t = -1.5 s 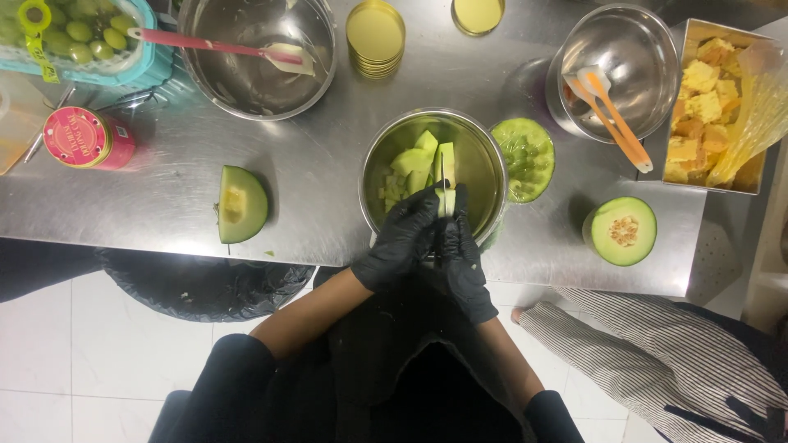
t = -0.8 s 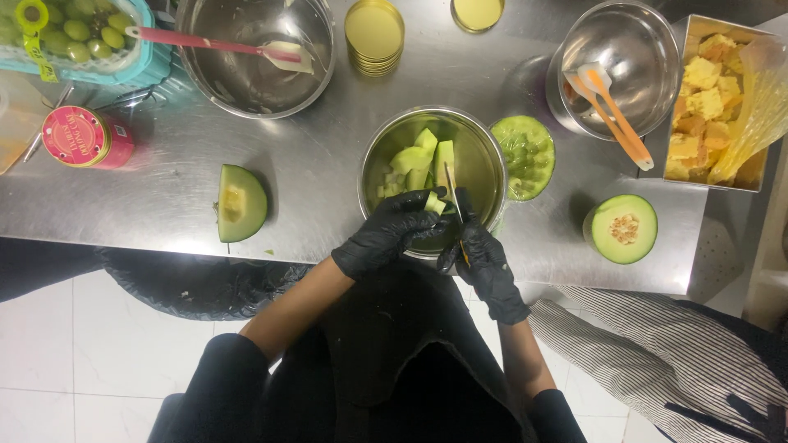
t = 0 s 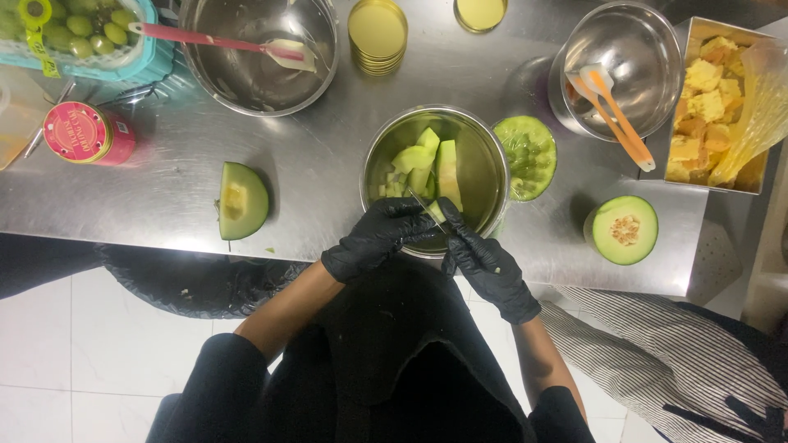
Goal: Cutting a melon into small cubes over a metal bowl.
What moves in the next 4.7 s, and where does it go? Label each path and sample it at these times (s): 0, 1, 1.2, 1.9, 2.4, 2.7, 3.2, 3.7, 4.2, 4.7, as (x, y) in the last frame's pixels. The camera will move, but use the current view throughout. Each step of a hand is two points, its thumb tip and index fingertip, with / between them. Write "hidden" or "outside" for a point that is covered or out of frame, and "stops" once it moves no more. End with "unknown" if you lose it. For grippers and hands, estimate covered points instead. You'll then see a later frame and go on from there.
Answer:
knife with yellow handle: (447, 236) (434, 231) (432, 231) (446, 232) (497, 223) (491, 225) (479, 219) (466, 222) (464, 237) (465, 236)
peeled melon piece: (435, 213) (419, 207) (419, 208) (416, 205) hidden hidden hidden hidden hidden hidden
peeled melon wedge: (412, 158) (412, 158) (412, 158) (412, 158) (410, 161) (408, 163) (407, 165) (444, 189) (439, 207) (432, 209)
left hand: (427, 220)/(436, 215) (413, 214)/(424, 199) (410, 215)/(421, 199) (418, 218)/(422, 182) (427, 156)/(438, 144) (416, 161)/(424, 143) (416, 205)/(420, 159) (443, 188)/(447, 181) (438, 218)/(448, 198) (431, 218)/(440, 208)
right hand: (453, 250)/(453, 219) (442, 244)/(438, 234) (442, 248)/(439, 229) (452, 234)/(440, 209) (514, 216)/(484, 242) (508, 216)/(475, 199) (490, 215)/(467, 210) (476, 235)/(470, 217) (471, 262)/(472, 224) (475, 239)/(459, 213)

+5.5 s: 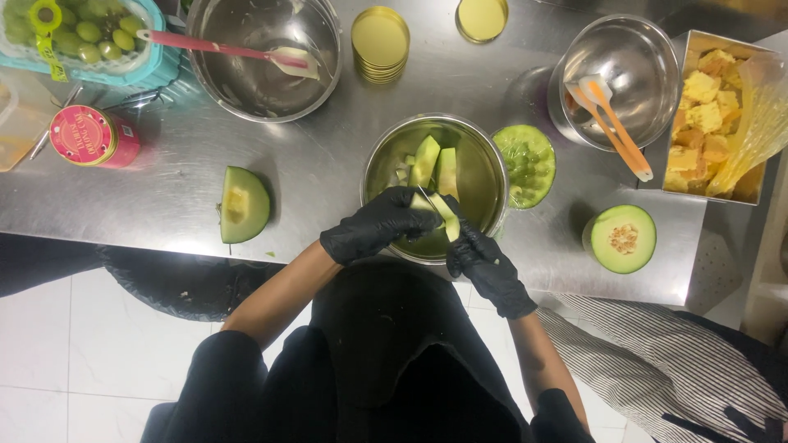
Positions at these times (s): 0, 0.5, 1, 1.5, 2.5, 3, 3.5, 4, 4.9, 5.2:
knife with yellow handle: (451, 234) (446, 232) (472, 237) (453, 229) (452, 233) (465, 228) (442, 237) (436, 237) (430, 234) (432, 230)
peeled melon wedge: (430, 208) (434, 196) (428, 208) (441, 190) (438, 189) (432, 206) (427, 213) (416, 213) (417, 215) hidden
small melon chunk: (452, 228) (453, 208) hidden hidden hidden (457, 183) stops
left hand: (432, 221)/(442, 214) (429, 205)/(444, 187) (433, 185)/(454, 181) (433, 191)/(449, 169) (440, 207)/(446, 170) (428, 216)/(441, 203) (435, 216)/(435, 231) (412, 221)/(431, 201) (418, 217)/(429, 218) (396, 208)/(404, 172)
right hand: (456, 247)/(451, 211) (455, 225)/(444, 240) (480, 230)/(455, 224) (456, 237)/(456, 212) (458, 229)/(444, 227) (473, 237)/(460, 209) (448, 253)/(443, 218) (442, 259)/(442, 228) (429, 248)/(427, 216) (443, 229)/(430, 206)

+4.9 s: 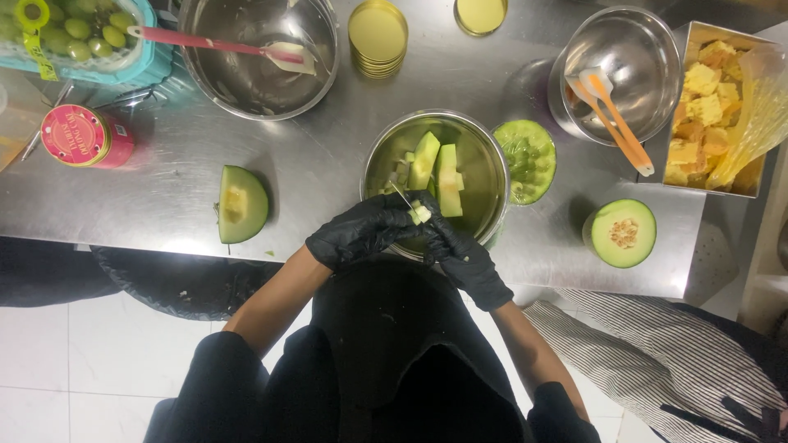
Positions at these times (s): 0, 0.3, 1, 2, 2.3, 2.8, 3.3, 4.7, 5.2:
knife with yellow handle: (431, 231) (434, 227) (489, 223) (503, 229) (478, 225) (466, 225) (461, 224) (449, 231) (442, 227)
small melon chunk: (457, 181) (457, 181) (457, 181) (469, 195) (472, 184) (457, 201) (460, 211) (438, 207) (419, 200)
left hand: (420, 215)/(431, 215) (397, 206)/(404, 169) (431, 187)/(433, 162) (487, 186)/(481, 188) (461, 169)/(476, 168) (448, 206)/(464, 176) (446, 211)/(456, 192) (427, 223)/(436, 203) (415, 209)/(423, 184)
right hand: (431, 245)/(428, 213) (445, 226)/(431, 203) (499, 210)/(481, 189) (513, 220)/(496, 197) (484, 225)/(480, 198) (476, 245)/(473, 215) (461, 233)/(469, 195) (453, 250)/(451, 215) (451, 232)/(440, 200)

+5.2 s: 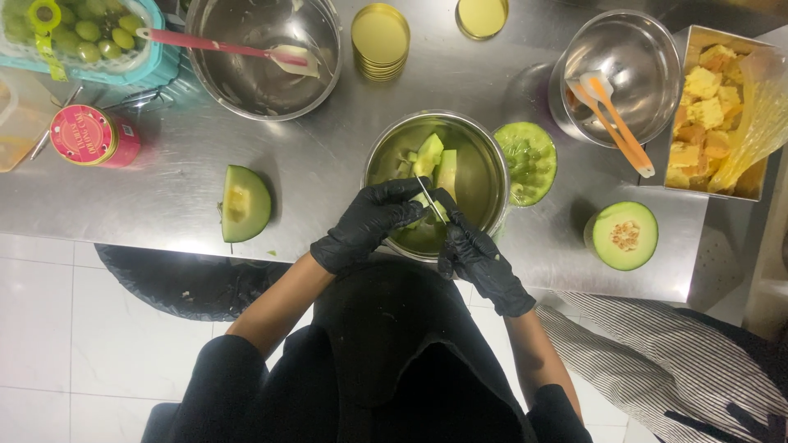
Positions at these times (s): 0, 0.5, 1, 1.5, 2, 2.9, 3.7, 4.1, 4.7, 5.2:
knife with yellow handle: (446, 228) (436, 225) (451, 219) (489, 227) (490, 226) (472, 225) (459, 227) (467, 241) (462, 235) (451, 232)
peeled melon slice: hidden hidden (418, 213) (421, 214) (423, 214) (454, 201) (438, 224) (433, 230) (429, 229) (420, 231)
left hand: (418, 210)/(427, 186) (418, 210)/(428, 185) (418, 207)/(427, 177) (419, 208)/(418, 204) (412, 222)/(413, 216) (455, 195)/(465, 187) (446, 222)/(457, 208) (442, 218)/(458, 209) (438, 208)/(451, 210) (433, 214)/(445, 216)
right hand: (454, 233)/(443, 202) (441, 243)/(442, 220) (454, 224)/(445, 197) (498, 221)/(475, 200) (495, 220)/(474, 202) (477, 237)/(482, 210) (463, 241)/(468, 207) (480, 239)/(455, 240) (469, 250)/(465, 218) (448, 244)/(452, 206)

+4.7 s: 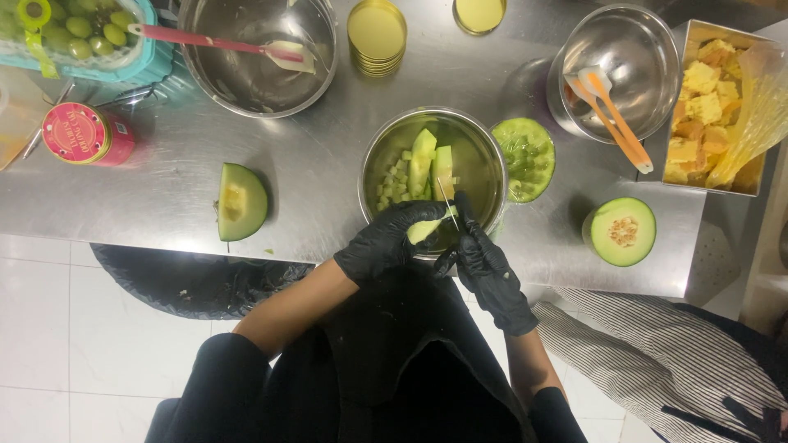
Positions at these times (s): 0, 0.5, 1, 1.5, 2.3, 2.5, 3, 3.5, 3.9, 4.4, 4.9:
knife with yellow handle: (459, 234) (448, 230) (449, 225) (440, 233) (455, 239) (446, 238) (446, 229) (428, 233) (425, 239) (448, 239) (451, 235)
peeled melon slice: (426, 228) (417, 230) (414, 214) (424, 219) (423, 220) (420, 224) (410, 222) (408, 208) (415, 223) (421, 226) (428, 218)
left hand: (435, 207)/(448, 209) (430, 213)/(442, 215) (416, 203)/(431, 197) (428, 227)/(441, 197) (426, 221)/(432, 209) (422, 223)/(431, 212) (427, 228)/(433, 213) (391, 174)/(430, 187) (397, 195)/(433, 198) (423, 218)/(435, 198) (426, 220)/(432, 205)
right hand: (466, 249)/(463, 216) (445, 242)/(449, 204) (456, 233)/(440, 210) (446, 239)/(434, 220) (468, 240)/(454, 213) (453, 251)/(454, 219) (454, 244)/(447, 206) (433, 259)/(438, 227) (431, 254)/(433, 226) (466, 233)/(443, 267) (458, 249)/(453, 224)

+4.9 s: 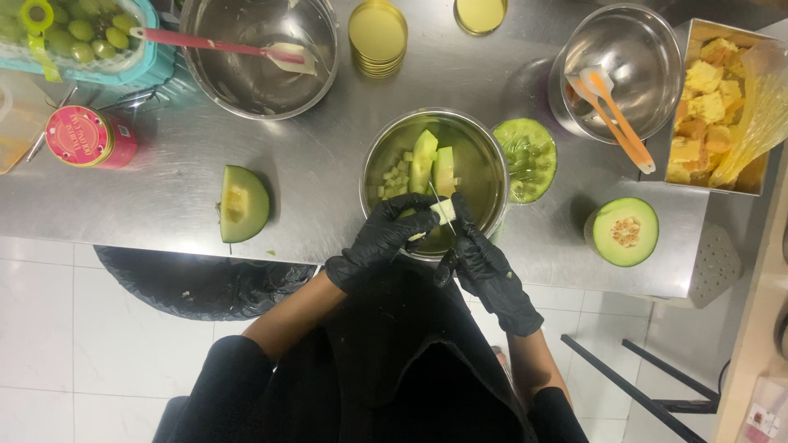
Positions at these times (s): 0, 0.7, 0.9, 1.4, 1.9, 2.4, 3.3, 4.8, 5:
knife with yellow handle: (456, 236) (457, 232) (455, 239) (455, 235) (456, 236) (460, 240) (455, 247) (430, 240) (429, 241)
peeled melon slice: (432, 219) (434, 231) (424, 235) (417, 230) (420, 231) (422, 233) (420, 237) (418, 214) (417, 216)
left hand: (430, 221)/(436, 206) (438, 227)/(447, 211) (435, 217)/(449, 207) (426, 219)/(435, 212) (431, 224)/(441, 216) (435, 240)/(446, 224) (435, 233)/(442, 226) (386, 168)/(444, 182) (388, 170)/(444, 185)
right hand: (463, 250)/(457, 224) (465, 242)/(469, 209) (464, 238)/(451, 229) (465, 243)/(446, 234) (461, 240)/(446, 213) (474, 246)/(453, 247) (466, 271)/(464, 253) (438, 266)/(435, 240) (437, 261)/(437, 238)

